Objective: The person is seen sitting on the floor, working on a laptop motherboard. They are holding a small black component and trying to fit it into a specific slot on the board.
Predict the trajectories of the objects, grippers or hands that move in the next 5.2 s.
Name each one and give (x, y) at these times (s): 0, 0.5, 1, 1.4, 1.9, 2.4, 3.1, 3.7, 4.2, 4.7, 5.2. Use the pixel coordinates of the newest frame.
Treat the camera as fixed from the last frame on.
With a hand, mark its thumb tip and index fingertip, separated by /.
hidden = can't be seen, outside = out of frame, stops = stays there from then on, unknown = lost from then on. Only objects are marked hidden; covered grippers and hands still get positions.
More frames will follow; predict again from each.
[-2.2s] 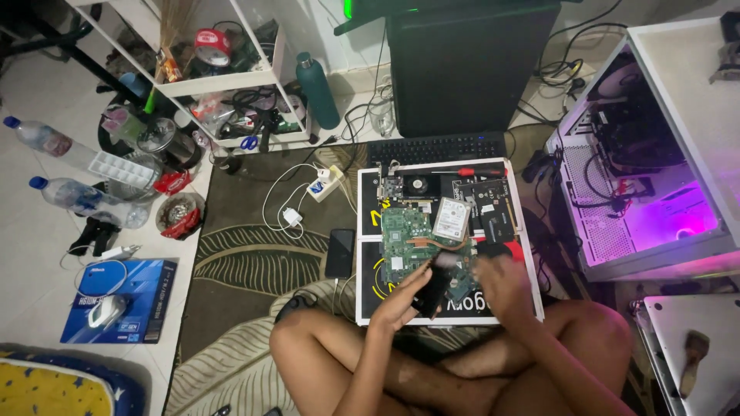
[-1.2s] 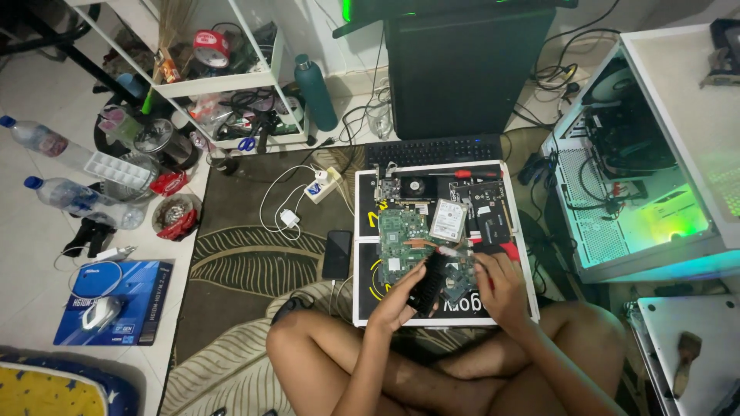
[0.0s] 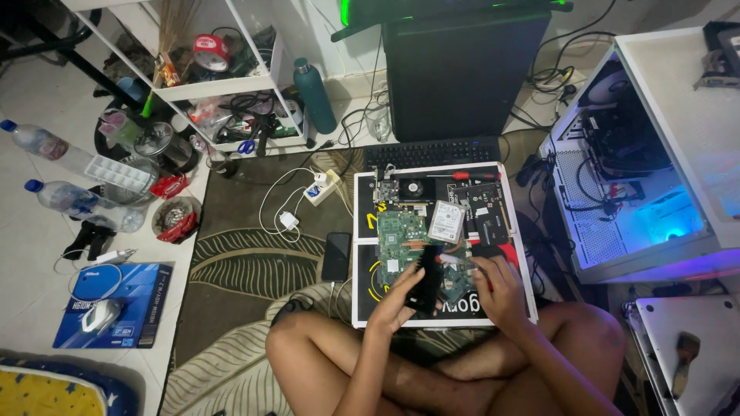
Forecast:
small toothbrush: (461, 262) (452, 264) (446, 292) (445, 300) (454, 279) (458, 268) (462, 266) (467, 265) (442, 295) (442, 288) (449, 276)
left hand: (421, 269)/(427, 259) (411, 262)/(427, 253) (409, 255)/(430, 263) (414, 261)/(434, 271) (415, 257)/(439, 271) (415, 258)/(435, 275) (421, 258)/(443, 277) (424, 260)/(442, 277) (422, 264)/(438, 276) (422, 267)/(437, 281) (419, 262)/(438, 279)
right hand: (475, 270)/(469, 261) (467, 269)/(464, 260) (464, 296)/(456, 280) (448, 301)/(454, 291) (464, 282)/(474, 280) (468, 269)/(474, 268) (479, 273)/(482, 269) (475, 268)/(487, 266) (445, 294)/(457, 292) (456, 293)/(451, 285) (454, 276)/(472, 274)

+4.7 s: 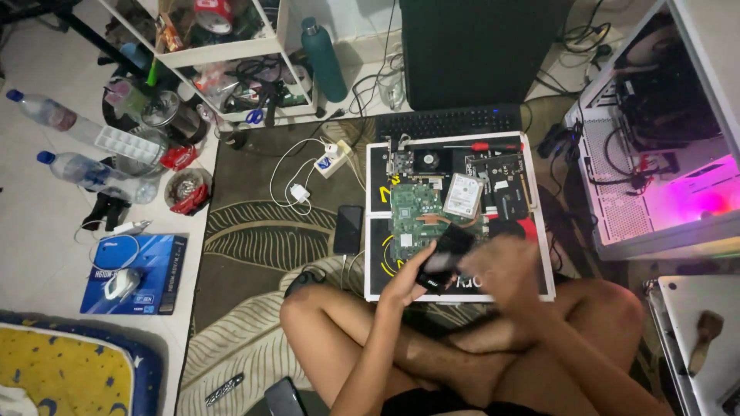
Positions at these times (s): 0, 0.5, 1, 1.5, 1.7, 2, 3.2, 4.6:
small toothbrush: (454, 262) (462, 250) (440, 276) (467, 238) (459, 253) (453, 261) (464, 262) hidden
left hand: (434, 242)/(449, 255) (430, 236)/(450, 254) (435, 241)/(448, 248) (431, 242)/(447, 246) (430, 245)/(447, 250) (427, 247)/(445, 256) (451, 261)/(448, 234) (439, 255)/(444, 237)
right hand: (469, 268)/(463, 260) (467, 251)/(486, 249) (448, 276)/(460, 265) (478, 238)/(490, 239) (470, 249)/(482, 251) (471, 264)/(461, 261) (465, 263)/(479, 256) unknown

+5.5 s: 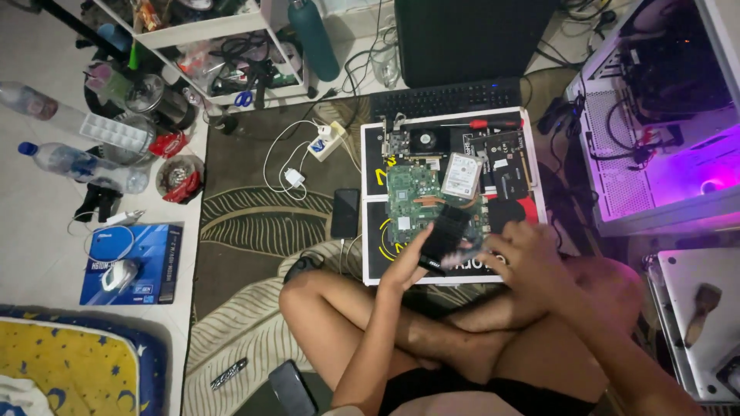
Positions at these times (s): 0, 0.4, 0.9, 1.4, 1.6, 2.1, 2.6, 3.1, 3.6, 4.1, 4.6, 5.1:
small toothbrush: (468, 253) (460, 262) (480, 219) (458, 251) (453, 250) (472, 216) (450, 253) (471, 215) (452, 249) (483, 209) (451, 254) (460, 240)
right hand: (481, 257)/(490, 248) (465, 260)/(481, 255) (485, 228)/(504, 222) (469, 248)/(485, 241) (468, 246)/(485, 236) (478, 228)/(489, 221) (459, 243)/(478, 237) (473, 222)/(492, 219) (455, 245)/(474, 238) (492, 212)/(509, 212) (456, 255)/(475, 251) (468, 243)/(488, 247)

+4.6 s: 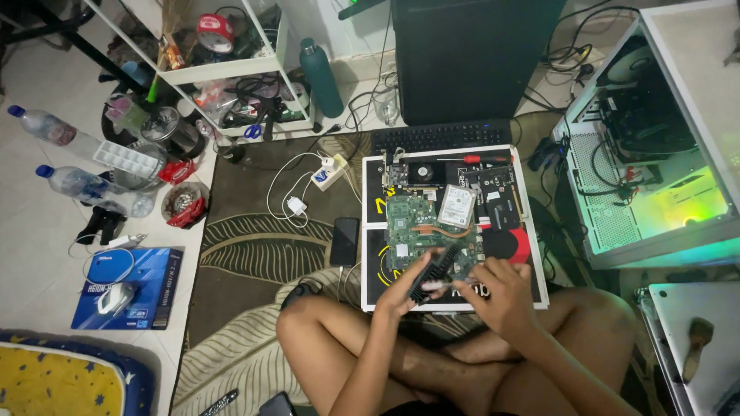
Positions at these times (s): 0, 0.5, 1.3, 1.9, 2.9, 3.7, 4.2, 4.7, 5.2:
small toothbrush: (450, 284) (458, 271) (455, 272) (450, 277) (444, 295) (477, 253) (442, 300) (444, 286) (459, 269)
right hand: (454, 285)/(473, 282) (466, 274)/(485, 278) (472, 283)/(481, 280) (457, 279)/(480, 278) (455, 294)/(472, 290) (478, 263)/(496, 271) (451, 293)/(469, 290) (448, 280)/(468, 281) (453, 276)/(477, 279)

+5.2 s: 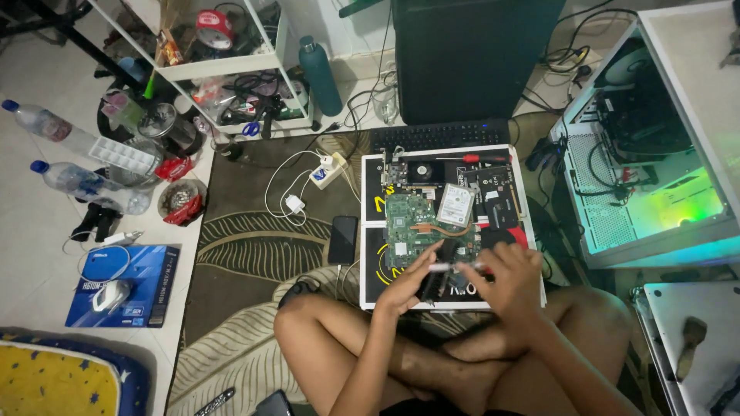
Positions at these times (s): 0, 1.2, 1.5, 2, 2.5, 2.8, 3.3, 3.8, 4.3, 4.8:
small toothbrush: (456, 267) (452, 290) (452, 285) (454, 279) (462, 267) (458, 277) (453, 281) (458, 281) (451, 300) (466, 267)
left hand: (428, 254)/(436, 243) (430, 258)/(447, 244) (424, 246)/(445, 268) (424, 245)/(451, 268) (426, 244)/(452, 265) (422, 248)/(449, 258) (425, 251)/(449, 261) (426, 249)/(451, 263) (423, 245)/(450, 271) (425, 244)/(448, 275)
right hand: (450, 274)/(474, 277) (461, 289)/(473, 282) (452, 286)/(472, 283) (460, 277)/(479, 275) (467, 276)/(484, 274) (466, 278)/(478, 271) (463, 280)/(476, 276) (464, 285)/(478, 277) (452, 297)/(480, 299) (471, 275)/(485, 277)

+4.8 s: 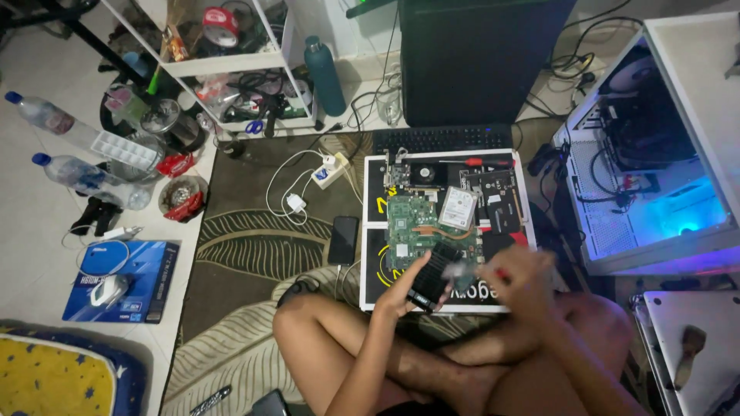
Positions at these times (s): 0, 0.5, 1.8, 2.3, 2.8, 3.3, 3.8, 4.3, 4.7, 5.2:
small toothbrush: (469, 270) (454, 288) (461, 272) (455, 285) (459, 277) (451, 288) (466, 263) (448, 291) (458, 272) (457, 269)
left hand: (429, 246)/(451, 277) (440, 249)/(451, 273) (436, 250)/(452, 278) (436, 250)/(451, 276) (432, 252)/(451, 280) (440, 249)/(452, 278) (444, 252)/(452, 272) (437, 256)/(452, 277) stops
right hand: (474, 278)/(488, 281) (463, 286)/(479, 290) (467, 276)/(484, 280) (460, 282)/(481, 284) (467, 276)/(483, 278) (453, 287)/(470, 280) (469, 265)/(487, 262) (452, 283)/(471, 277) (462, 275)/(479, 271) (464, 272)/(480, 269)

